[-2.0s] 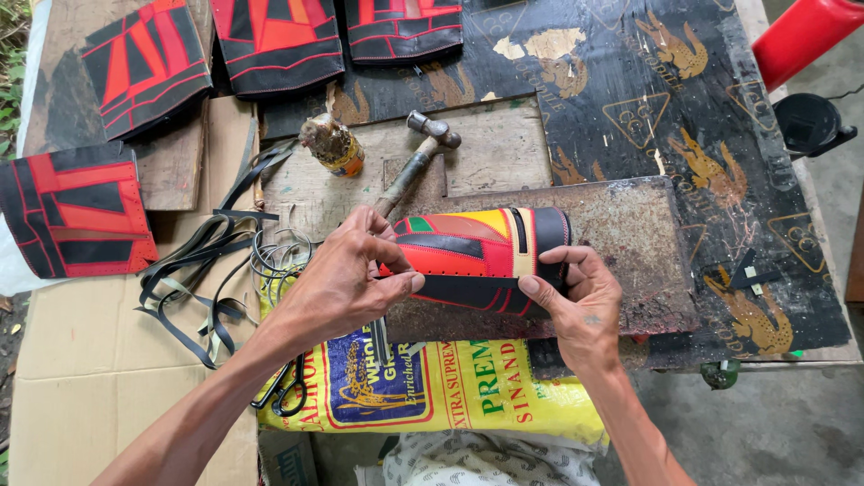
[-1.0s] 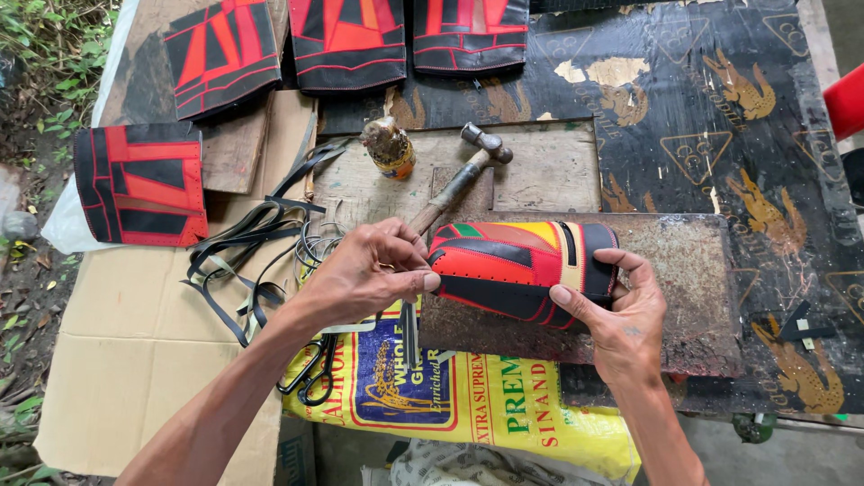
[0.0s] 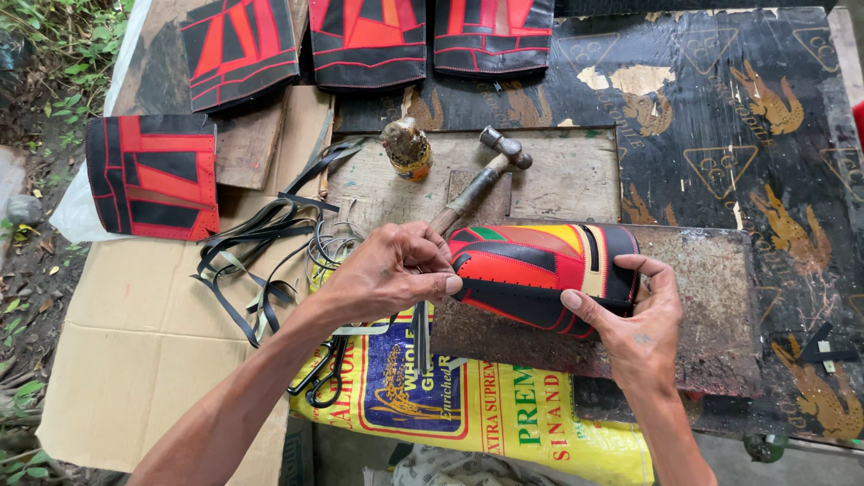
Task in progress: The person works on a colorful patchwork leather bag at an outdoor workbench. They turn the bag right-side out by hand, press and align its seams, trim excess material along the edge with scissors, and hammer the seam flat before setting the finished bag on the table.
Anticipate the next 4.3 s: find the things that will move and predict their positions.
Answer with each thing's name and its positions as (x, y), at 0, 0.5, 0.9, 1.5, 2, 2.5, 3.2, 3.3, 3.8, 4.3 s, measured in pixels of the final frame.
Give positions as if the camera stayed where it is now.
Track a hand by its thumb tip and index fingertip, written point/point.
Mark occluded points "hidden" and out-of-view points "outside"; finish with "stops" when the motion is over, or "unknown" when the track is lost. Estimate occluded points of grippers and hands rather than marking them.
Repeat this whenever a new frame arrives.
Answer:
colorful patchwork leather bag: (540, 277) (540, 275) (539, 275) (539, 275) (572, 299) (580, 307) (585, 295) (585, 295) (546, 334) (590, 355)
left hand: (456, 285)/(450, 288) (438, 288)/(436, 286) (438, 292)/(438, 287) (441, 279)/(447, 276) (481, 304)/(485, 300) (490, 309)/(496, 304) (508, 299)/(507, 298) (508, 300)/(513, 295) (531, 341)/(532, 342) (582, 412)/(561, 396)
right hand: (567, 296)/(618, 260) (567, 293)/(619, 257) (571, 292)/(620, 258) (575, 293)/(622, 256) (615, 312)/(650, 266) (550, 349)/(586, 282) (520, 330)/(517, 255) (522, 334)/(517, 260) (532, 358)/(533, 280) (615, 412)/(650, 347)

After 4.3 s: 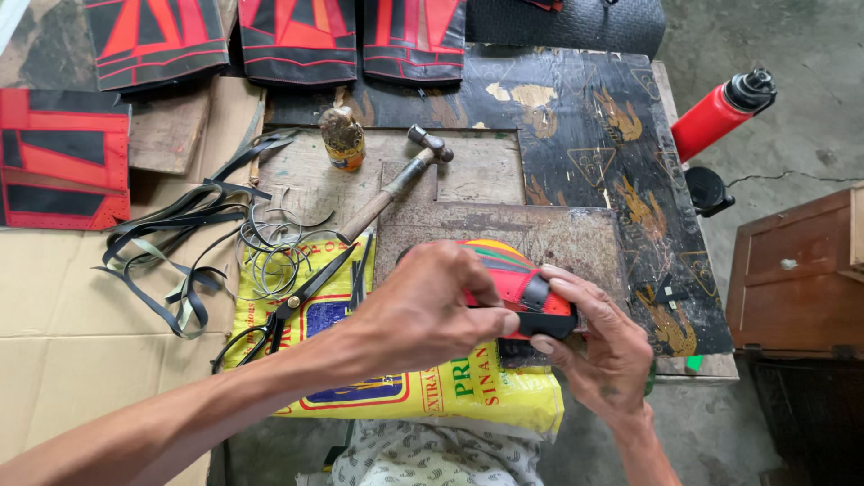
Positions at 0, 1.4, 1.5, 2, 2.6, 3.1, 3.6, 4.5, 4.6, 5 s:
colorful patchwork leather bag: (510, 290) (501, 318) (502, 318) (500, 317) (495, 317) (478, 319) (474, 317) stops
left hand: (508, 327)/(491, 323) (475, 341)/(470, 339) (481, 339)/(477, 332) (484, 331)/(481, 329) (485, 335)/(475, 339) (443, 334)/(428, 337) (440, 339)/(424, 340) (429, 357)/(438, 329) (432, 361)/(439, 334) (421, 336)/(406, 338)
right hand: (532, 340)/(552, 282) (530, 380)/(549, 322) (532, 374)/(553, 319) (536, 375)/(528, 339) (535, 385)/(507, 336) (529, 387)/(501, 344) (521, 391)/(492, 346) stops

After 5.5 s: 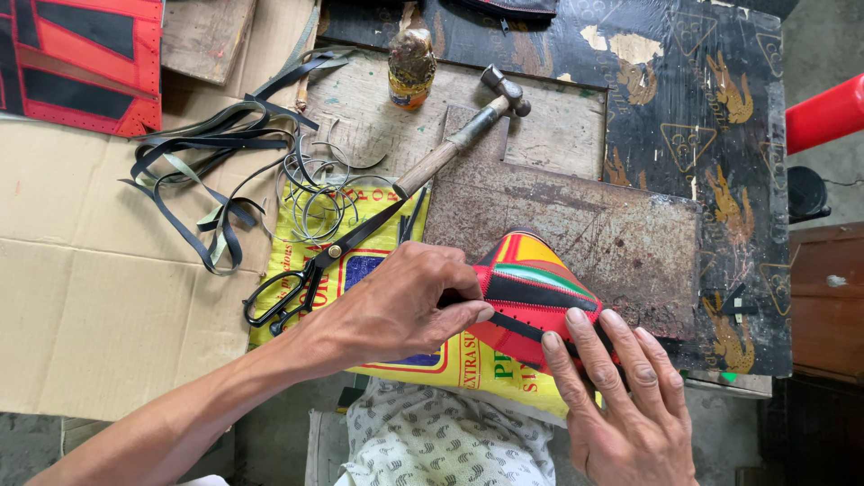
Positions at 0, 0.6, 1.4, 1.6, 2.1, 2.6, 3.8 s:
left hand: (485, 316)/(473, 306) (485, 314)/(476, 301) (487, 300)/(476, 293) (478, 304)/(469, 289) (437, 285)/(430, 280) (440, 277)/(438, 275) (439, 277)/(439, 275)
right hand: (577, 384)/(553, 334) (566, 387)/(539, 324) (538, 363)/(518, 300) (534, 364)/(512, 304) (532, 365)/(514, 302) (530, 367)/(508, 302) (521, 364)/(496, 299)

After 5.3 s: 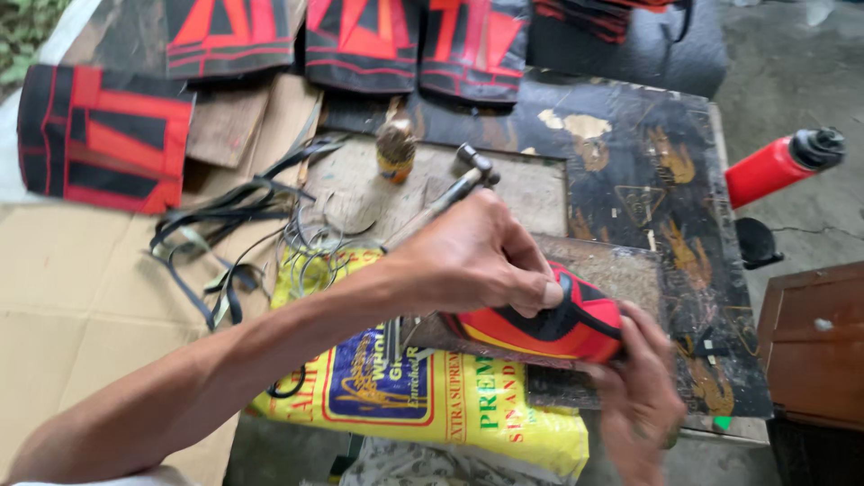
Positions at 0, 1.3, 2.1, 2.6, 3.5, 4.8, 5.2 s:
colorful patchwork leather bag: (540, 320) (496, 304) (494, 308) (483, 301) (495, 300) stops
left hand: (533, 294)/(532, 293) (507, 334)/(500, 329) (511, 337)/(509, 330) (516, 331)/(509, 330) (481, 310)/(477, 305) (431, 301)/(428, 301) (432, 299)/(428, 300)
right hand: (596, 364)/(623, 324) (539, 378)/(558, 321) (546, 389)/(569, 325) (541, 366)/(531, 325) (542, 369)/(530, 324) (516, 370)/(503, 326) (512, 375)/(503, 326)

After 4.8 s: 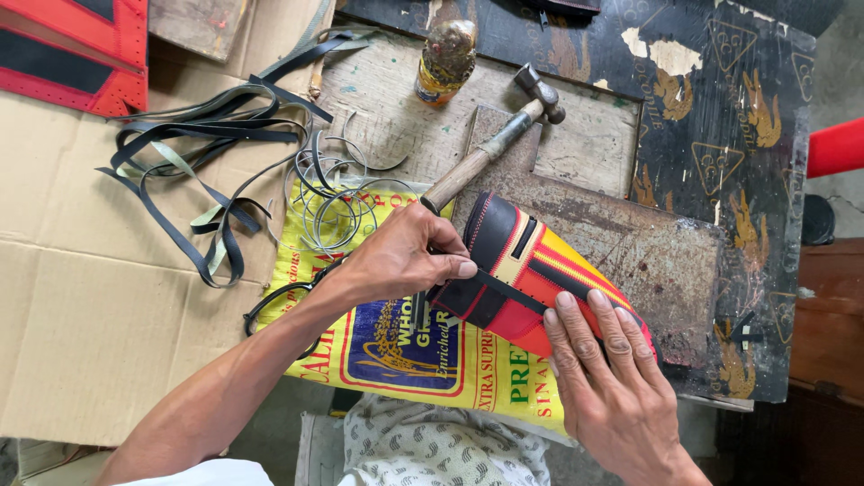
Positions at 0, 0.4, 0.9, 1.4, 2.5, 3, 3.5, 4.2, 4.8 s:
colorful patchwork leather bag: (540, 283) (541, 283) (542, 282) (542, 280) (539, 284) (542, 283) (543, 283) (545, 286) (561, 279)
left hand: (468, 270)/(462, 268) (471, 270)/(462, 267) (470, 269)/(463, 266) (471, 269)/(466, 262) (456, 267)/(460, 263) (458, 264)/(448, 242) (477, 270)/(454, 231) (497, 277)/(492, 186) (511, 246)/(500, 197)
right hand: (557, 359)/(552, 312) (553, 363)/(553, 313) (544, 363)/(549, 308) (514, 346)/(511, 281) (514, 347)/(510, 288) (514, 346)/(507, 286) (517, 344)/(510, 286) (529, 347)/(525, 288) (612, 349)/(630, 303)

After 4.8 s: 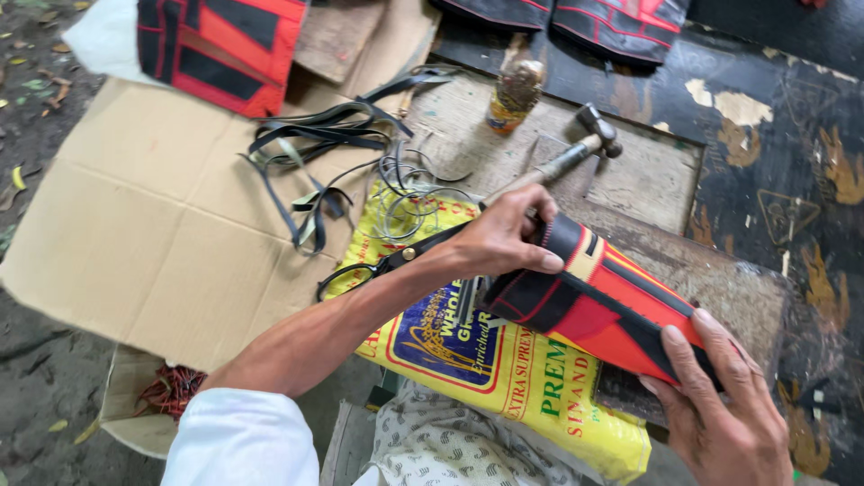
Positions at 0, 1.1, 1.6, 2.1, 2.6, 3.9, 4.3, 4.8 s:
colorful patchwork leather bag: (605, 304) (626, 292) (623, 292) stops
black-handled scissors: (408, 255) (414, 296) (407, 303) (446, 304) (458, 302) (466, 304) (466, 302) (406, 274)
left hand: (559, 267)/(553, 222) (371, 354)/(385, 343) (372, 398)/(376, 358) (412, 383)/(415, 329) (424, 375)/(419, 322) (428, 381)/(444, 351) (436, 377)/(447, 364) (377, 352)/(386, 335)
right hand: (653, 381)/(673, 333) (665, 378)/(709, 340) (658, 379)/(702, 344) (644, 376)/(684, 342) (643, 371)/(683, 337) (645, 369)/(687, 333) stops

